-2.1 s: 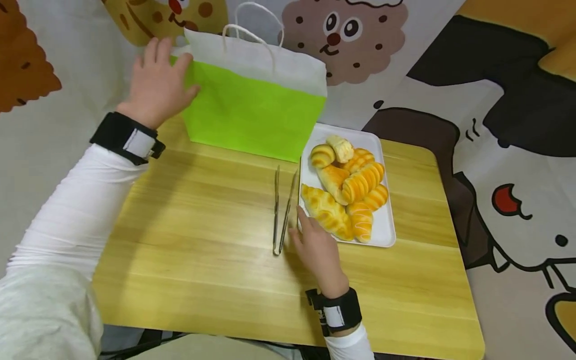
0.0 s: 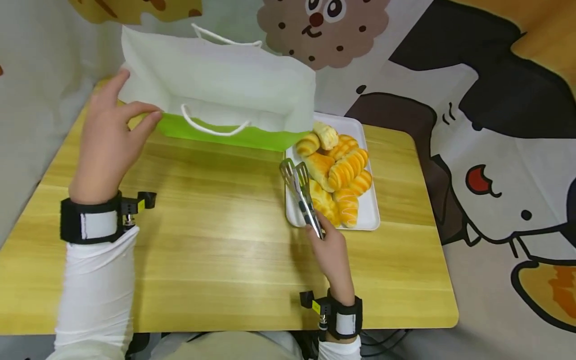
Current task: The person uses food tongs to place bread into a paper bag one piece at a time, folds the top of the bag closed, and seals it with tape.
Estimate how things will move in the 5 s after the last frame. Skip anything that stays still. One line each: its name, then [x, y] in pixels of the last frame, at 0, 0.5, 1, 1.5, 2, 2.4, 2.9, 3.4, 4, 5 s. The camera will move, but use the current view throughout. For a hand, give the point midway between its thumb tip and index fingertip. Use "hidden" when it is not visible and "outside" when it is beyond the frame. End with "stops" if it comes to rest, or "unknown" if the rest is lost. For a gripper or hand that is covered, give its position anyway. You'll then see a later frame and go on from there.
metal tongs: [303, 198] [343, 211] [359, 219] [342, 215] [344, 226] [347, 228] [347, 224] [339, 219] [346, 213] [359, 180]
long ridged bread roll: [348, 167] [348, 167] [348, 167] [348, 167] [348, 167] [348, 167] [348, 167] [350, 162] [357, 146] [353, 74]
left hand: [154, 114] [161, 123] [164, 125] [161, 127] [165, 128] [168, 129] [169, 130] [169, 129] [168, 129] [165, 130]
right hand: [314, 218] [350, 232] [364, 239] [347, 235] [350, 239] [352, 244] [351, 238] [343, 233] [351, 228] [373, 211]

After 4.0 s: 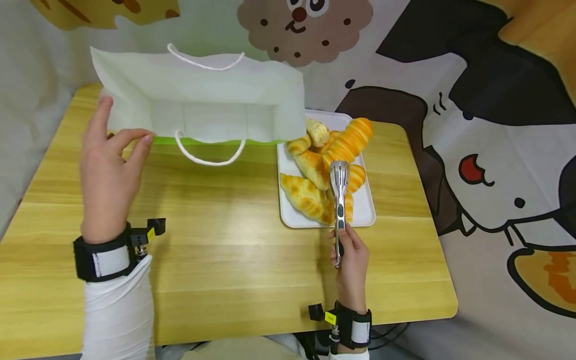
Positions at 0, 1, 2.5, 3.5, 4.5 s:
green paper bag: [202, 97] [198, 98] [197, 104] [199, 109] [207, 102]
metal tongs: [339, 212] [350, 179] [295, 137] [276, 131] [311, 125]
long ridged bread roll: [347, 143] [338, 70] [217, 106] [234, 133] [250, 127]
left hand: [147, 136] [144, 137] [145, 146] [156, 156] [160, 144]
right hand: [345, 227] [365, 210] [326, 150] [306, 141] [340, 139]

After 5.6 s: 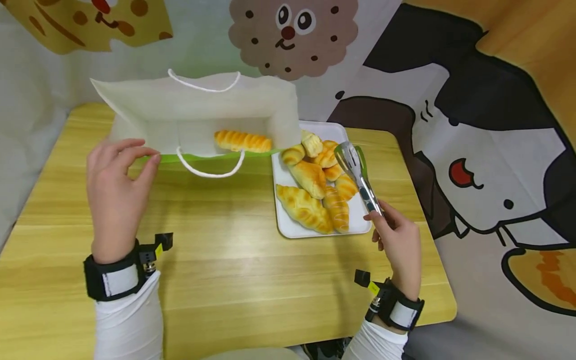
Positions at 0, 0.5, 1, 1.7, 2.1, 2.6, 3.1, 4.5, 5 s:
metal tongs: [362, 182] [371, 218] [372, 222] [368, 240] [369, 241] [365, 240] [365, 239] [392, 200] [382, 163]
orange croissant with white stripes: [337, 210] [337, 210] [337, 210] [337, 210] [337, 210] [337, 210] [336, 207] [366, 156] [338, 115]
right hand: [378, 205] [385, 237] [384, 240] [380, 255] [383, 256] [381, 254] [381, 255] [410, 226] [407, 194]

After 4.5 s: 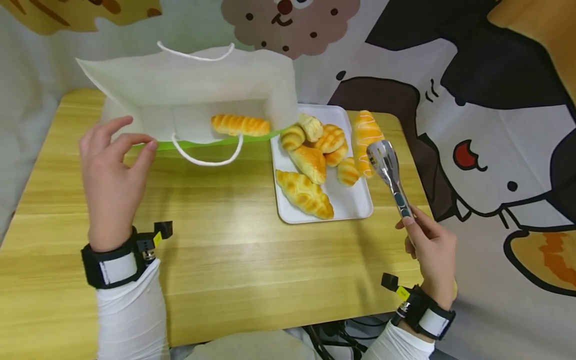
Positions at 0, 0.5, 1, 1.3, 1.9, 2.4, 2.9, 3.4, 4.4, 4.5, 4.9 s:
green paper bag: [194, 98] [195, 101] [195, 99] [195, 100] [194, 103] [191, 105] [194, 107] [191, 106] [194, 108] stops
metal tongs: [395, 187] [386, 149] [341, 127] [308, 125] [264, 117] [239, 122] [237, 120] [260, 130] [324, 157] [334, 156] [360, 171]
orange croissant with white stripes: [368, 142] [340, 99] [278, 93] [251, 102] [225, 117] [218, 124] [228, 132] stops
left hand: [151, 143] [150, 145] [148, 145] [148, 146] [147, 150] [144, 152] [143, 155] [141, 156] [147, 155] stops
right hand: [412, 213] [412, 181] [374, 149] [342, 140] [293, 126] [269, 130] [265, 133] [288, 141] [348, 186] [354, 188] [373, 201]

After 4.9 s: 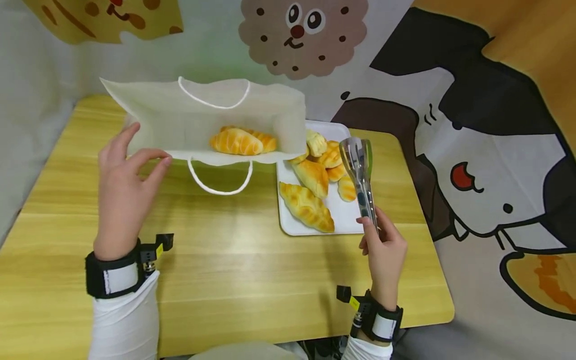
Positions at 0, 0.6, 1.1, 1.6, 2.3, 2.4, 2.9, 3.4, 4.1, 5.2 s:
metal tongs: [363, 185] [370, 209] [370, 224] [365, 228] [358, 220] [358, 219] [356, 217] [359, 220] [374, 215] [352, 180]
small round striped bun: [347, 188] [347, 188] [347, 188] [347, 188] [354, 182] [354, 182] [353, 180] [354, 182] [370, 173] [318, 113]
right hand: [375, 214] [379, 232] [378, 241] [373, 242] [364, 237] [362, 235] [361, 232] [366, 236] [380, 236] [375, 210]

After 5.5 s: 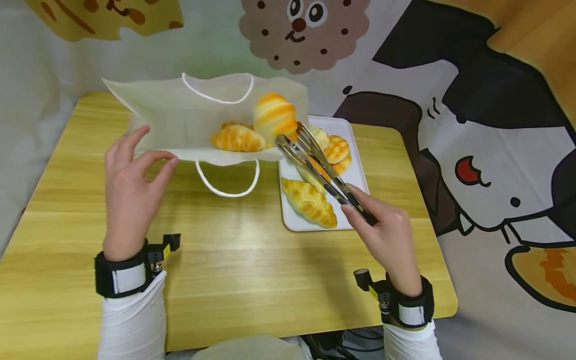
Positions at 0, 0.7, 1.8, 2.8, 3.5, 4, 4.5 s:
metal tongs: [324, 173] [295, 143] [287, 132] [307, 148] [355, 167] [380, 187] [370, 217]
small round striped bun: [275, 118] [253, 114] [254, 120] stops
right hand: [350, 199] [317, 159] [309, 151] [329, 169] [368, 195] [388, 214] [386, 240]

